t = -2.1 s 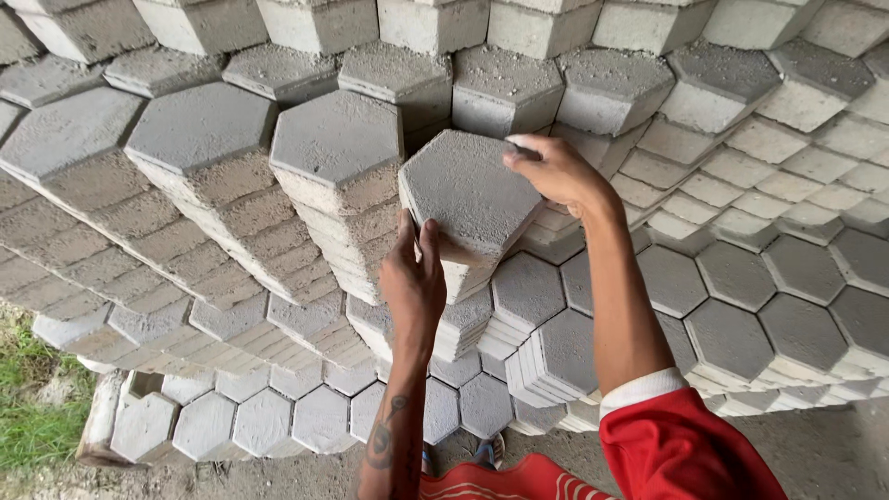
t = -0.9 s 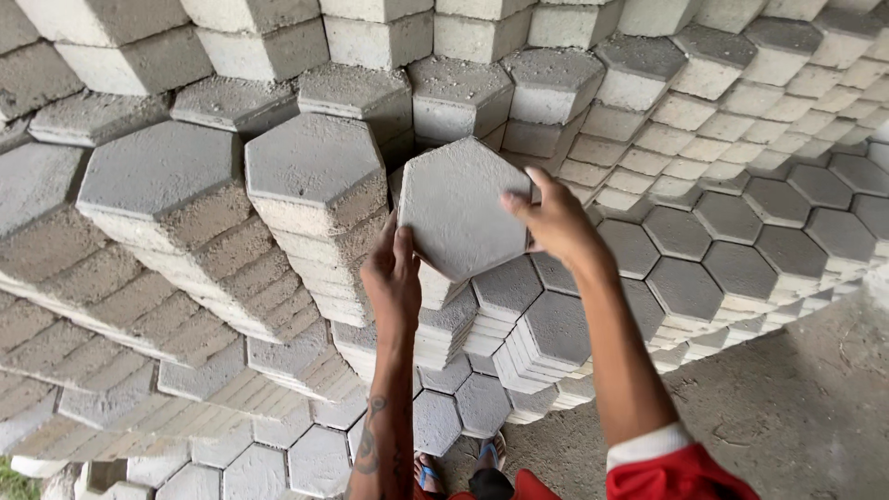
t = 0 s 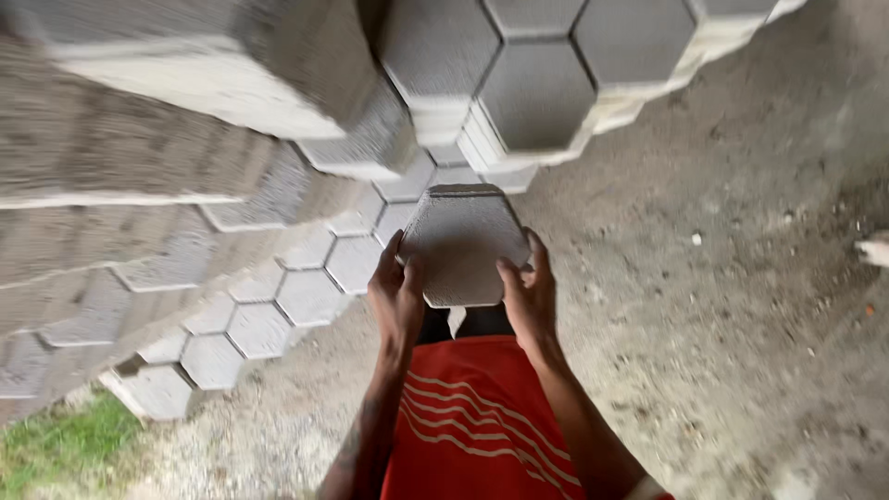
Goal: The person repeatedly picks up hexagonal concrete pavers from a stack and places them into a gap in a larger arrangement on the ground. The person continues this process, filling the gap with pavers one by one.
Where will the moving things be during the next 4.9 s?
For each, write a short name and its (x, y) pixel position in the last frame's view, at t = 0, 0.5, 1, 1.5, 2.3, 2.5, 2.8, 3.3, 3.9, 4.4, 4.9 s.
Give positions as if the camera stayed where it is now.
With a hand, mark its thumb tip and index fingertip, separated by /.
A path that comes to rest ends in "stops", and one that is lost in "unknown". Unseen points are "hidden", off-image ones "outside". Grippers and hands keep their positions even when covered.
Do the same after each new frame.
gray hexagonal concrete paver: (463, 250) (453, 224) (444, 188) (438, 174) stops
gray hexagonal concrete paver: (139, 19) (139, 19) (139, 19) (139, 19) (139, 19) (139, 19) (139, 19) (139, 19) outside outside outside
left hand: (413, 263)/(401, 236) (423, 221)/(421, 211) (422, 189)/(406, 189) (425, 185)/(425, 187) (417, 207)/(414, 212) (409, 237)/(408, 231) (382, 236)/(390, 221) (226, 227)/(184, 160) (197, 213)/(127, 138) (152, 233)/(53, 167) (188, 270)/(76, 201)
right hand: (503, 259)/(527, 230) (471, 210)/(485, 204) (470, 185)/(483, 191) (462, 179)/(472, 180) (466, 206)/(472, 210) (477, 229)/(473, 225) (462, 229)/(454, 223) (384, 174)/(390, 152) outside (235, 237)/(315, 103) outside

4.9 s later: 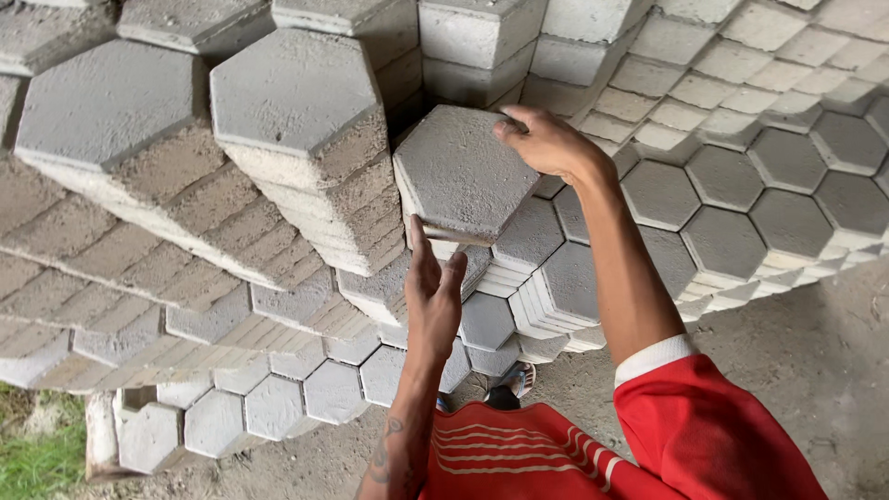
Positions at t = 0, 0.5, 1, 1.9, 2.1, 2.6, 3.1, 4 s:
gray hexagonal concrete paver: (465, 171) (471, 200) (485, 280) (484, 343) (485, 331) (485, 334) (485, 328) (487, 318)
left hand: (459, 249)/(409, 214) (427, 251)/(393, 221) (443, 304)/(426, 263) (469, 323)/(463, 315) (475, 310)/(469, 301) (480, 314)/(481, 312) (481, 311)/(478, 311) (442, 262)/(426, 236)
right hand: (503, 126)/(505, 111) (527, 186)/(540, 142) (541, 292)/(554, 270) (514, 329)/(522, 325) (515, 318)/(524, 313) (512, 329)/(516, 328) (519, 322)/(521, 331) (499, 264)/(500, 254)

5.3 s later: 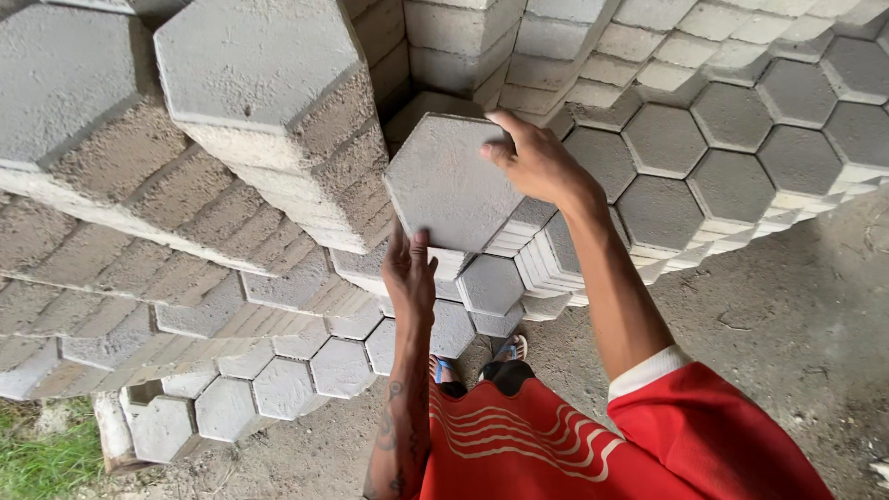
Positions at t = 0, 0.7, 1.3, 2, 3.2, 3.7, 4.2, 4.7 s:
gray hexagonal concrete paver: (456, 182) (503, 281) (503, 319) (498, 286) (493, 280) stops
gray hexagonal concrete paver: (414, 117) (414, 117) (414, 117) (414, 117) (414, 117) (437, 145) (454, 163) (469, 163)
left hand: (424, 228)/(396, 210) (478, 288)/(450, 269) (480, 302)/(470, 305) (478, 288)/(481, 288) (463, 311)/(462, 309) (443, 217)/(420, 204) (425, 208)/(401, 196) (433, 198)/(406, 189)
right hand: (490, 145)/(484, 118) (548, 274)/(558, 265) (527, 315)/(535, 317) (521, 292)/(525, 297) (516, 304)/(508, 308) (483, 137)/(492, 135) (498, 227)/(496, 224) (497, 147)/(495, 122)

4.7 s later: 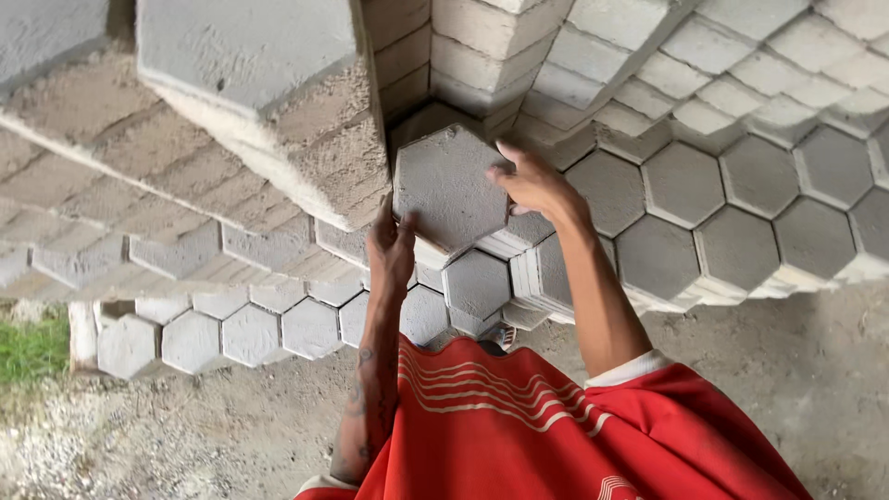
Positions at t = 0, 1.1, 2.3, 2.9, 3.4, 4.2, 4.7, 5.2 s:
gray hexagonal concrete paver: (450, 187) (475, 320) (487, 278) stops
gray hexagonal concrete paver: (421, 122) (421, 122) (421, 122) (421, 122) (421, 122) (434, 159) (449, 178) (452, 207)
left hand: (413, 207)/(391, 187) (442, 316)/(439, 295) (451, 283)/(452, 274) (456, 278)/(454, 274) (452, 280)/(454, 281) (414, 211)/(410, 206) (420, 213)/(404, 203) (411, 229)/(397, 207)
right hand: (492, 169)/(499, 139) (508, 336)/(522, 326) (517, 293)/(511, 299) (505, 306)/(507, 307) (513, 287)/(518, 292) (471, 189)/(476, 194) (493, 169)/(513, 142) (492, 201)/(501, 180)

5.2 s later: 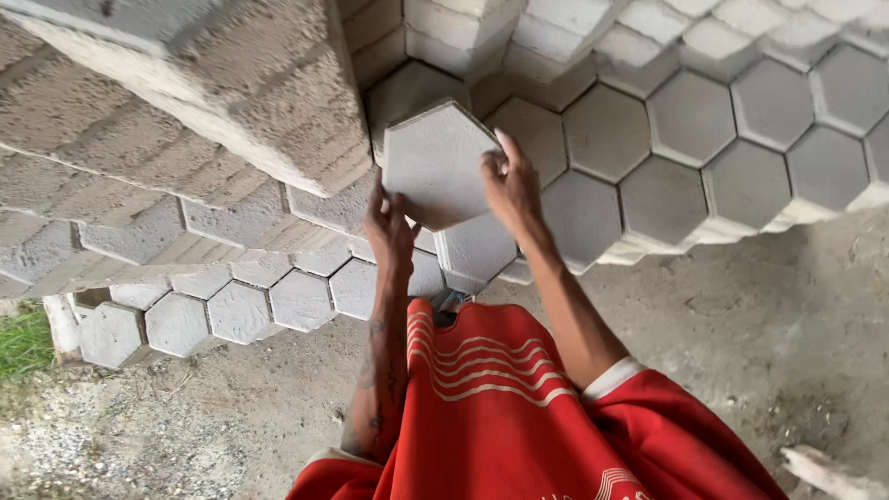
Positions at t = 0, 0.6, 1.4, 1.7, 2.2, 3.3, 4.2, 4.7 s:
gray hexagonal concrete paver: (442, 165) (498, 274) (489, 239) (487, 238) (488, 239) (475, 239) (475, 239) hidden
gray hexagonal concrete paver: (407, 97) (407, 97) (407, 97) (407, 97) (407, 97) (407, 97) (431, 174) (461, 220)
left hand: (396, 194)/(377, 170) (473, 262)/(462, 247) (448, 251)/(448, 258) (453, 243)/(444, 239) (452, 241)/(446, 239) (436, 218)/(436, 220) (399, 195)/(373, 170) (430, 226)/(415, 198)
right hand: (488, 154)/(497, 128) (528, 280)/(540, 273) (519, 261)/(516, 262) (515, 267)/(512, 268) (515, 265)/(511, 269) (472, 136)/(491, 128) (461, 157)/(478, 146) (497, 219)/(518, 212)

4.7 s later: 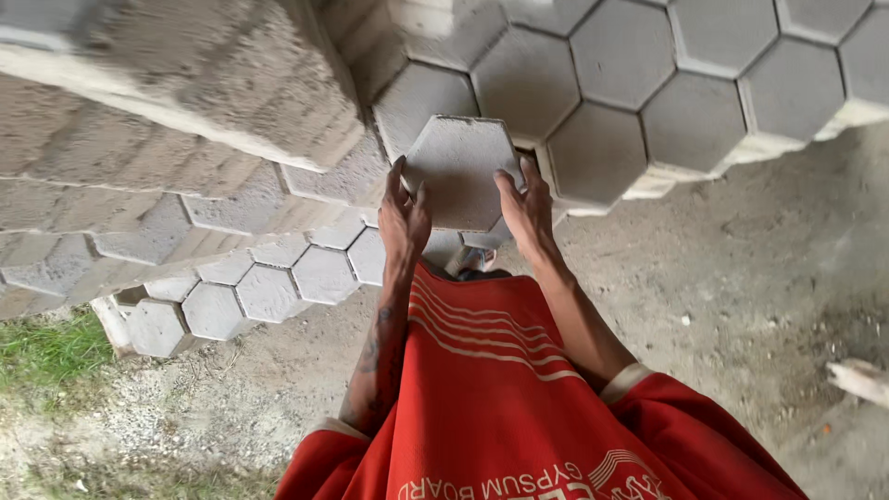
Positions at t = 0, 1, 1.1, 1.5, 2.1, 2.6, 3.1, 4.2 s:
gray hexagonal concrete paver: (461, 174) (503, 186) (502, 181) (504, 184) (505, 184) (495, 195) stops
left hand: (426, 187)/(406, 157) (456, 207)/(463, 210) (462, 199)/(465, 206) (457, 184)/(465, 201) (455, 189)/(454, 186) (154, 198)/(137, 148) (4, 243)/outside outside
right hand: (498, 168)/(522, 156) (547, 201)/(546, 203) (544, 196)/(547, 199) (539, 203)/(539, 206) (532, 209)/(548, 206) (362, 160)/(402, 110) outside outside

